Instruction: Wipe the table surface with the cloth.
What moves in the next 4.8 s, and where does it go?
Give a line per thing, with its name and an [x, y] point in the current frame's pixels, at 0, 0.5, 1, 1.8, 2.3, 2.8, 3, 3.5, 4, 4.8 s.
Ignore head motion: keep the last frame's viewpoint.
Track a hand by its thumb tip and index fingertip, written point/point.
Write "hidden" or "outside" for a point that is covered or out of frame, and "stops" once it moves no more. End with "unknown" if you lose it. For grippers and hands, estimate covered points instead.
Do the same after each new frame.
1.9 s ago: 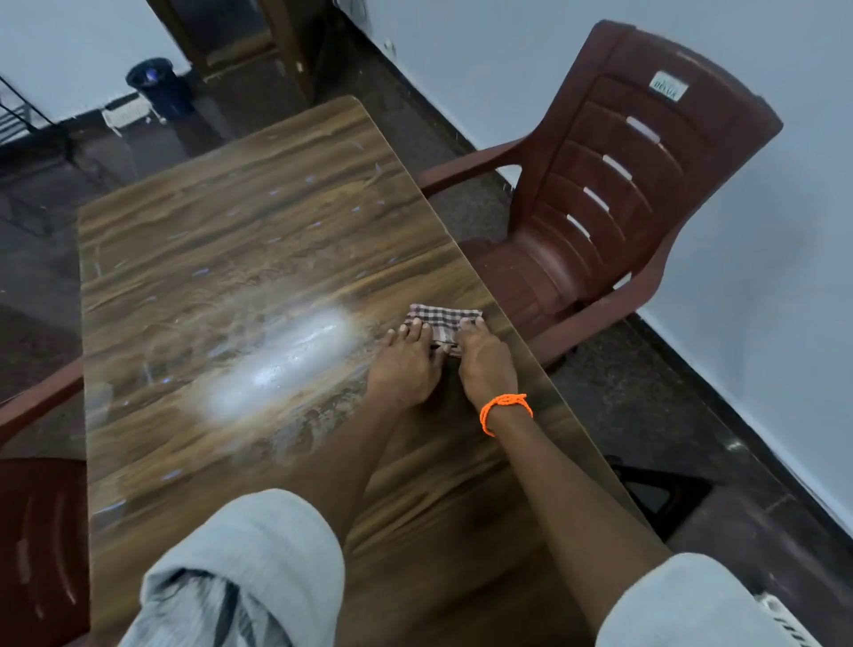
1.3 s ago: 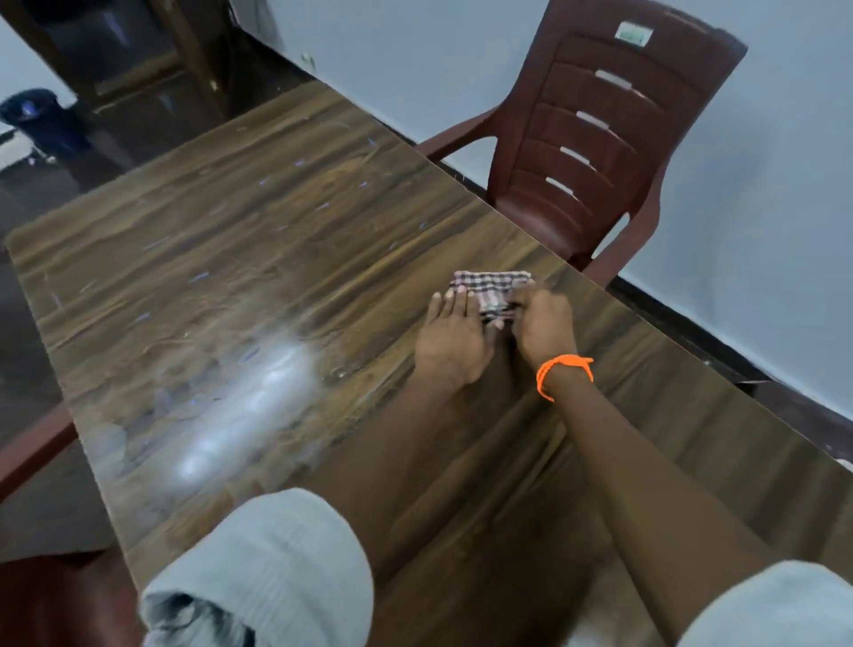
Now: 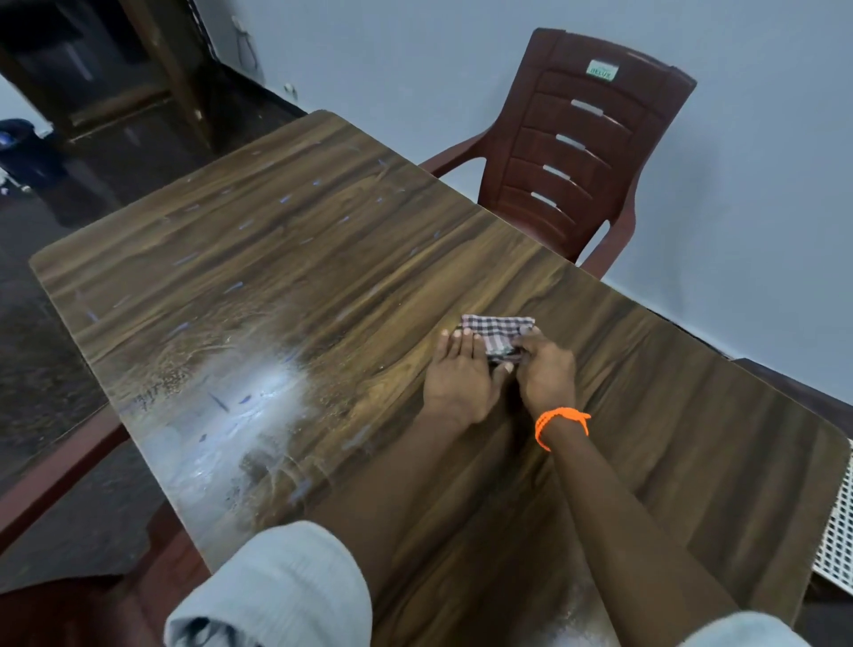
folded checkered cloth: [497, 335] [471, 403] [447, 377] [405, 400] [417, 424] [352, 493] [381, 489] [296, 514] [307, 493] [255, 504]
left hand: [504, 363]/[470, 334] [482, 449]/[445, 407] [447, 412]/[420, 371] [396, 443]/[376, 395] [415, 471]/[388, 423] [348, 557]/[323, 504] [384, 552]/[352, 497] [299, 587]/[269, 531] [308, 552]/[274, 501] [254, 562]/[228, 500]
right hand: [527, 361]/[512, 344] [508, 435]/[490, 409] [473, 403]/[460, 397] [430, 437]/[419, 416] [449, 462]/[437, 439] [390, 551]/[372, 511] [421, 538]/[402, 503] [328, 566]/[314, 529] [345, 545]/[329, 505] [283, 546]/[272, 526]

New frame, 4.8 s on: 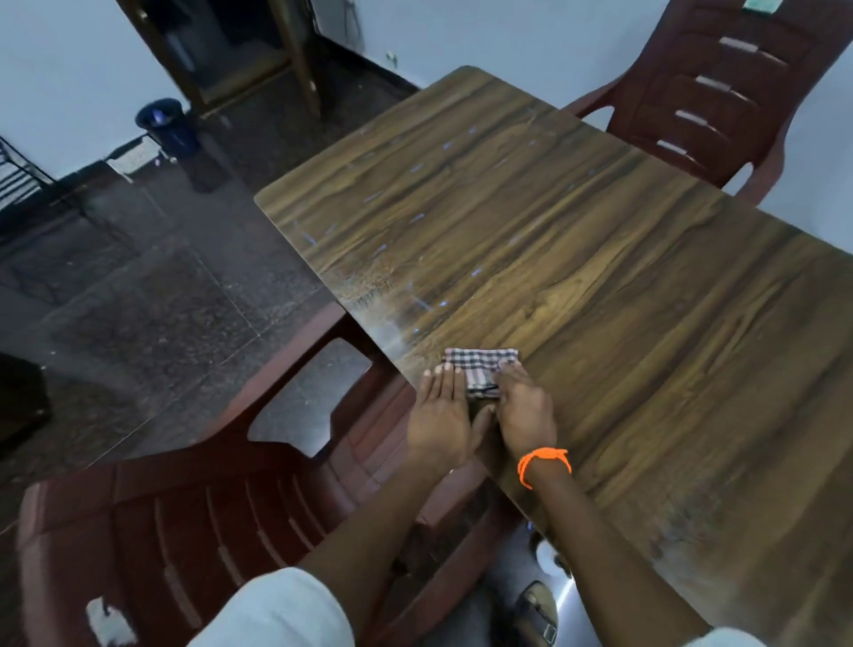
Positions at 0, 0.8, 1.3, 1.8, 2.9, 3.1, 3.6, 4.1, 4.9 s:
folded checkered cloth: [480, 370] [436, 365] [457, 355] [431, 369] [411, 321] [416, 339] [432, 290] [473, 292] [490, 265]
left hand: [489, 406]/[454, 367] [423, 399]/[418, 353] [440, 379]/[441, 340] [400, 385]/[422, 348] [372, 330]/[405, 309] [367, 347]/[406, 323] [391, 303]/[420, 283] [432, 306]/[464, 281] [450, 285]/[478, 257]
right hand: [503, 401]/[491, 387] [444, 397]/[444, 383] [463, 389]/[462, 376] [430, 412]/[435, 391] [398, 353]/[409, 337] [394, 377]/[408, 357] [412, 321]/[423, 302] [463, 324]/[475, 308] [477, 292]/[486, 281]

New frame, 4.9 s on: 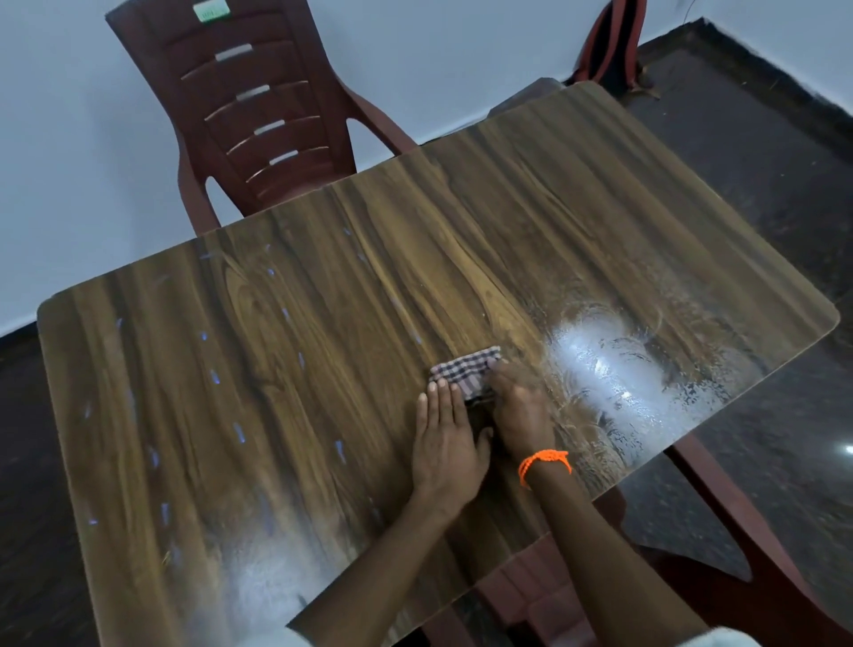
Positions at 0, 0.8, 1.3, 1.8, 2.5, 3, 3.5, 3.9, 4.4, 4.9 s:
folded checkered cloth: [467, 374] [459, 321] [469, 332] [415, 324] [395, 291] [390, 240] [413, 252] [352, 223] [380, 197] [369, 212]
left hand: [486, 428]/[449, 384] [470, 365]/[439, 326] [483, 384]/[449, 337] [443, 378]/[401, 336] [416, 337]/[378, 302] [400, 271]/[368, 246] [424, 280]/[393, 261] [364, 247]/[334, 234] [392, 223]/[362, 206] [387, 239]/[353, 222]
right hand: [497, 398]/[484, 384] [488, 342]/[474, 328] [505, 354]/[490, 339] [451, 340]/[435, 325] [425, 307]/[414, 296] [419, 252]/[408, 242] [448, 266]/[433, 256] [382, 230]/[371, 227] [413, 203]/[399, 198] [404, 215]/[390, 210]

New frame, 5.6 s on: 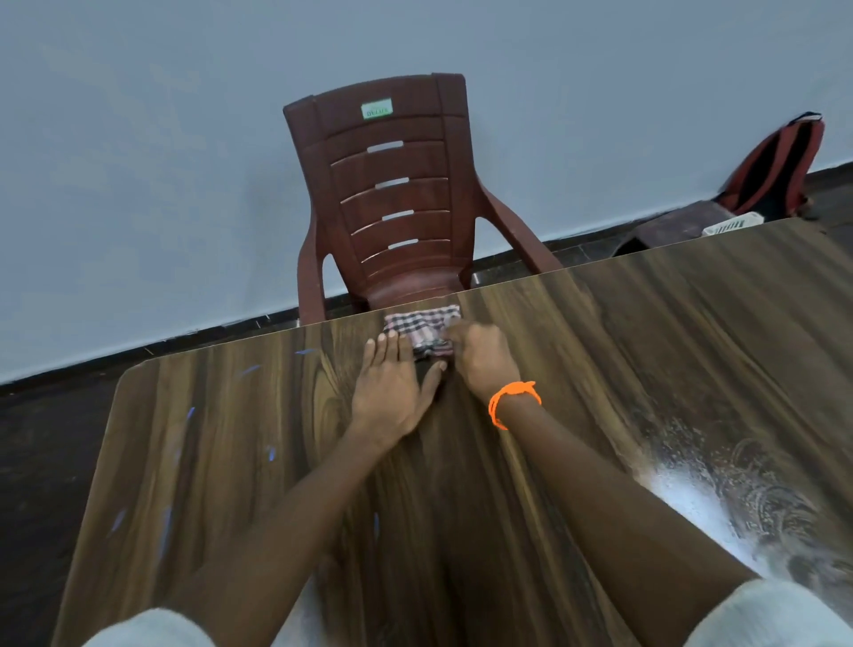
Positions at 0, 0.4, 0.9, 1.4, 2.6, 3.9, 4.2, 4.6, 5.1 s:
folded checkered cloth: [424, 330] [466, 369] [395, 321] [412, 398] [402, 443] [470, 541] [426, 555] [488, 610] [432, 628]
left hand: [439, 363]/[401, 335] [486, 415]/[449, 371] [402, 352]/[375, 318] [436, 451]/[394, 402] [420, 499]/[375, 449] [483, 628]/[438, 549] [446, 643]/[399, 566] outside/[460, 626] outside
right hand: [463, 349]/[448, 345] [504, 392]/[491, 383] [419, 345]/[404, 324] [454, 415]/[425, 395] [446, 473]/[417, 444] [517, 586]/[492, 550] [475, 612]/[448, 565] outside/[511, 622] outside/[455, 631]

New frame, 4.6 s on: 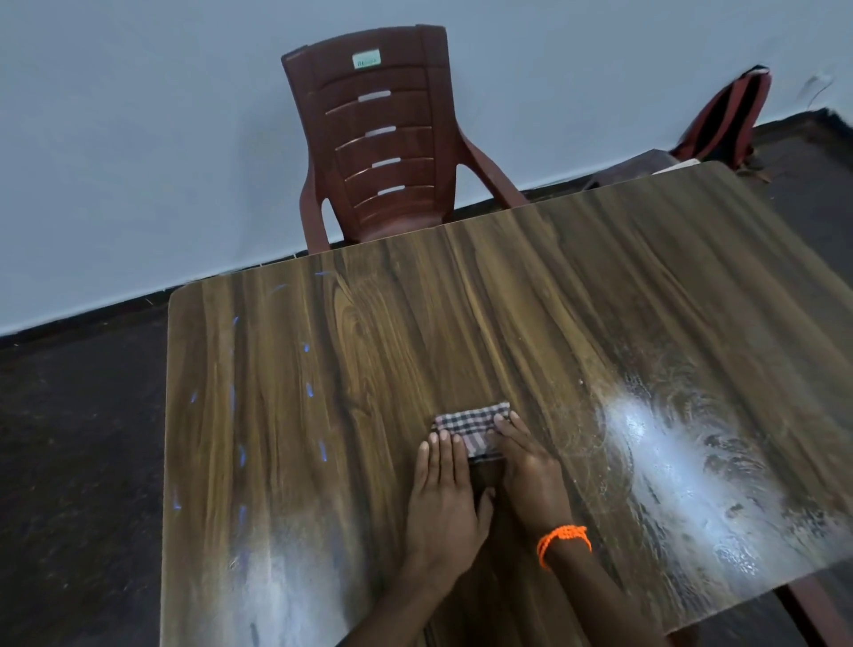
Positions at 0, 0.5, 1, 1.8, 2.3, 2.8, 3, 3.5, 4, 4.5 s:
folded checkered cloth: [473, 431] [436, 443] [472, 434] [469, 474] [518, 536] [465, 568] [510, 602] [483, 616] [517, 593] outside
left hand: [489, 492]/[454, 441] [460, 520]/[420, 466] [492, 490]/[452, 440] [483, 538]/[448, 486] [539, 617]/[498, 555] [481, 642]/[446, 584] outside/[493, 624] outside/[462, 627] outside/[496, 603] outside
right hand: [503, 460]/[488, 438] [468, 466]/[451, 444] [504, 459]/[488, 436] [505, 500]/[487, 476] [561, 569]/[540, 540] [507, 597]/[483, 568] [560, 635]/[534, 606] outside/[501, 617] [554, 626]/[536, 592] outside/[548, 640]

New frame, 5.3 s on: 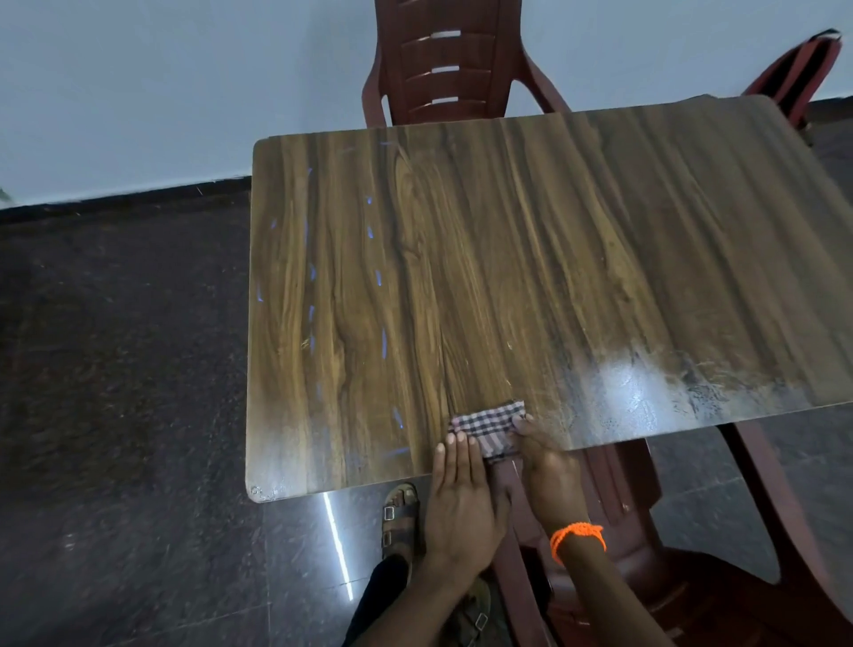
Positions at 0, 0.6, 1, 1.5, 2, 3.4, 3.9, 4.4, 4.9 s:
folded checkered cloth: [489, 430] [429, 442] [428, 361] [441, 382] [393, 338] [421, 304] [393, 298] [387, 256] [406, 260]
left hand: [502, 486]/[468, 439] [442, 513]/[412, 464] [430, 403]/[403, 365] [447, 435]/[415, 391] [398, 385]/[377, 352] [405, 328]/[413, 306] [386, 318]/[391, 311] [378, 273]/[386, 276] [392, 285]/[393, 298]
right hand: [524, 460]/[510, 435] [468, 467]/[452, 443] [459, 386]/[445, 366] [475, 413]/[461, 388] [423, 359]/[408, 335] [446, 326]/[434, 306] [417, 320]/[405, 303] [409, 273]/[402, 266] [420, 287]/[421, 272]

